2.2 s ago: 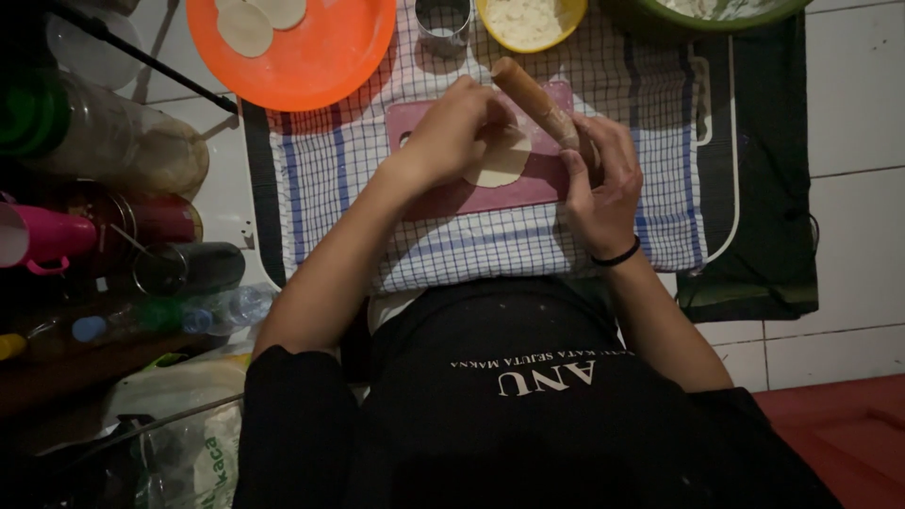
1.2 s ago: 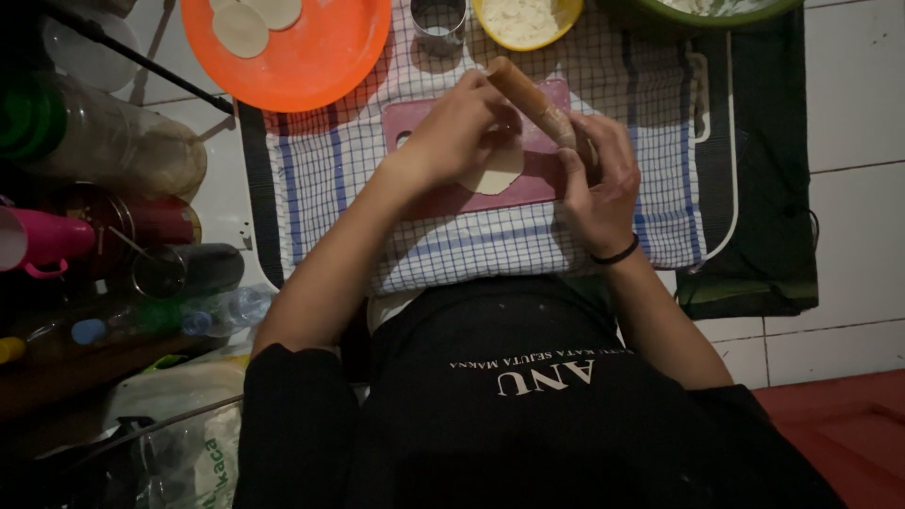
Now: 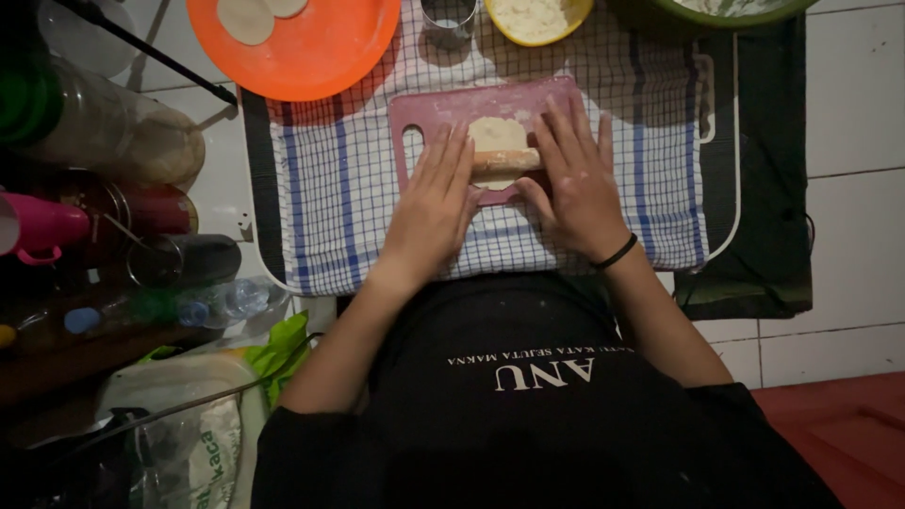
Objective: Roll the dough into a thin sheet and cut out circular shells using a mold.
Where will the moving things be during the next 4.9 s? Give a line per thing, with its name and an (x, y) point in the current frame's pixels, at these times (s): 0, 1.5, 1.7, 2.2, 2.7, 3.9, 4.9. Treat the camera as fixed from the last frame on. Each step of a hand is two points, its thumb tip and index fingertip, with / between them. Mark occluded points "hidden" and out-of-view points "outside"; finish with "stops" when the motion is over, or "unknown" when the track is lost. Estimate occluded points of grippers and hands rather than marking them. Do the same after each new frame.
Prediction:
wooden rolling pin: (503, 161) (500, 155) (501, 158) (501, 159) (504, 173) (637, 82) (622, 88)
left hand: (484, 190)/(474, 138) (492, 186)/(465, 131) (496, 197)/(465, 136) (499, 202)/(468, 137) (498, 233)/(476, 175) (491, 196)/(484, 192) (485, 196)/(480, 192)
right hand: (515, 181)/(535, 118) (498, 179)/(535, 101) (502, 186)/(537, 101) (494, 197)/(535, 103) (506, 231)/(540, 144) (636, 130)/(671, 89) (633, 137)/(648, 92)

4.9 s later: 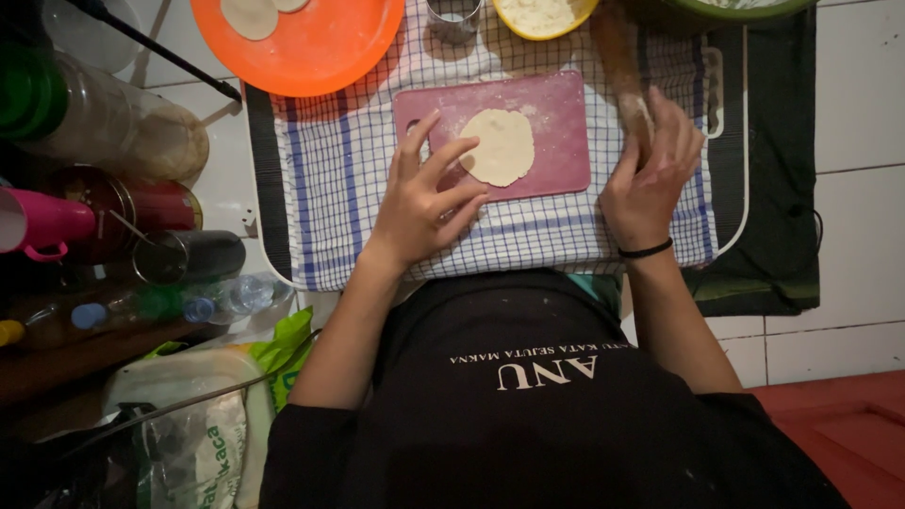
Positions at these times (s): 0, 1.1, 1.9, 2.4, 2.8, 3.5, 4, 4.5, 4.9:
wooden rolling pin: (628, 89) (643, 101) stops
metal ring cutter: (455, 11) (455, 11) (455, 11) (455, 11) (455, 11) (453, 14) (486, 109) (497, 119) (495, 121)
left hand: (488, 199)/(482, 195) (472, 167)/(466, 145) (472, 169)/(464, 145) (473, 171)/(467, 146) (475, 174)/(465, 146) (473, 56)/(438, 28) (497, 146)/(482, 81) (486, 170)/(484, 111) (483, 98)/(494, 46)
right hand: (638, 139)/(654, 93) (550, 166)/(556, 140) (532, 186)/(533, 158) (529, 195)/(525, 173) (529, 191)/(525, 165) (542, 185)/(541, 158) (551, 174)/(550, 141) (549, 161)/(546, 134) (535, 120)/(542, 74)

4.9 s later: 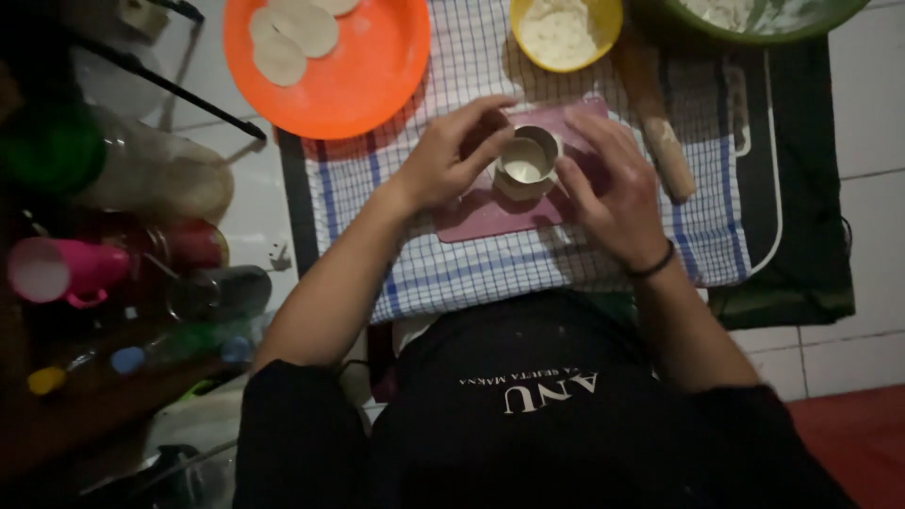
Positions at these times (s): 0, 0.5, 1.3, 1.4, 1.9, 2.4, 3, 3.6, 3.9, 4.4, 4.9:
metal ring cutter: (526, 158) (535, 174) (530, 176) (530, 177) stops
left hand: (513, 141)/(522, 98) (515, 155)/(523, 152) (521, 167)/(510, 137) (518, 165)/(509, 122) (517, 169)/(510, 114) (514, 172)/(512, 134) (517, 172)/(516, 140) (516, 171)/(516, 135) (516, 172)/(516, 135) (518, 173)/(513, 154) (513, 174)/(511, 161)
right hand: (560, 159)/(566, 119) (538, 177)/(521, 134) (513, 204)/(502, 154) (514, 205)/(504, 159) (507, 206)/(498, 162) (509, 207)/(503, 166) (510, 209)/(504, 169) (511, 209)/(507, 165) (509, 209)/(503, 165) stops

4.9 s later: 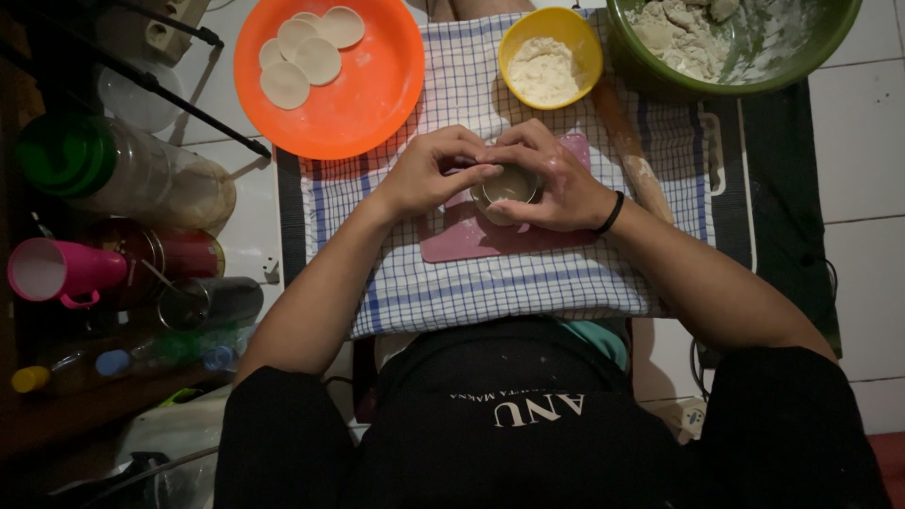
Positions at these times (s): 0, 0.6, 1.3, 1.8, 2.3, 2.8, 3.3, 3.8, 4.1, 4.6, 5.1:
metal ring cutter: (509, 185) (509, 185) (509, 183) (508, 185) (502, 187) (488, 193) (488, 193) (488, 193) (485, 192) (488, 183) (492, 178)
left hand: (494, 173)/(492, 160) (498, 168)/(502, 150) (495, 170)/(493, 154) (496, 171)/(489, 157) (554, 316)/(559, 310) (702, 390)/(691, 416) (731, 413)/(712, 444) (678, 421)/(639, 417) (476, 288)/(462, 290) (484, 209)/(481, 156) (484, 201)/(484, 148)
right hand: (491, 212)/(483, 158) (488, 210)/(480, 147) (490, 212)/(481, 151) (493, 216)/(482, 153) (537, 153)/(499, 138) (491, 134)/(468, 115) (479, 144)/(452, 129) (476, 197)/(463, 157) (486, 223)/(472, 165) (487, 214)/(470, 153) (484, 200)/(474, 155)

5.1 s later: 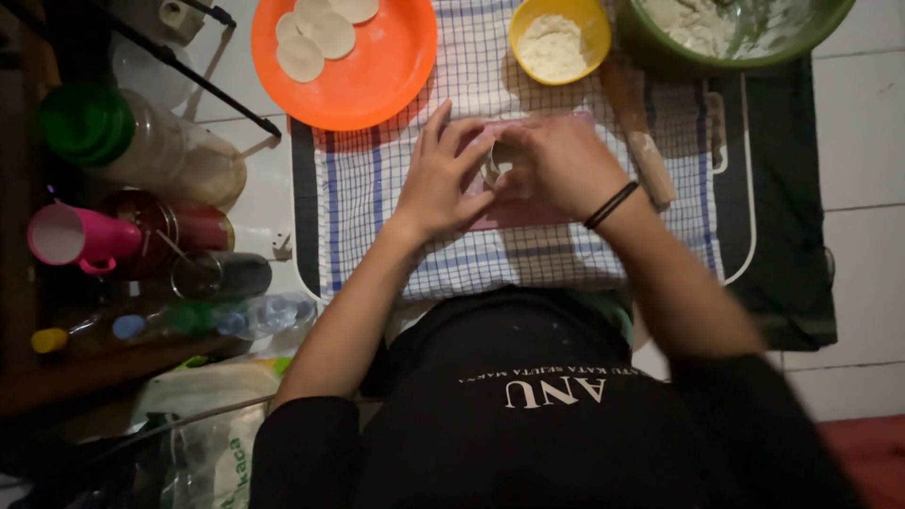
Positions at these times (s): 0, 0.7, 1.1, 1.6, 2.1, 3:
left hand: (499, 187)/(501, 133) (498, 192)/(502, 141) (499, 193)/(498, 155) (502, 196)/(499, 152) (517, 192)/(500, 120) (509, 192)/(501, 103)
right hand: (499, 186)/(491, 140) (504, 183)/(505, 153) (500, 190)/(503, 159) (508, 194)/(489, 153) (501, 188)/(506, 155) (495, 182)/(506, 154)

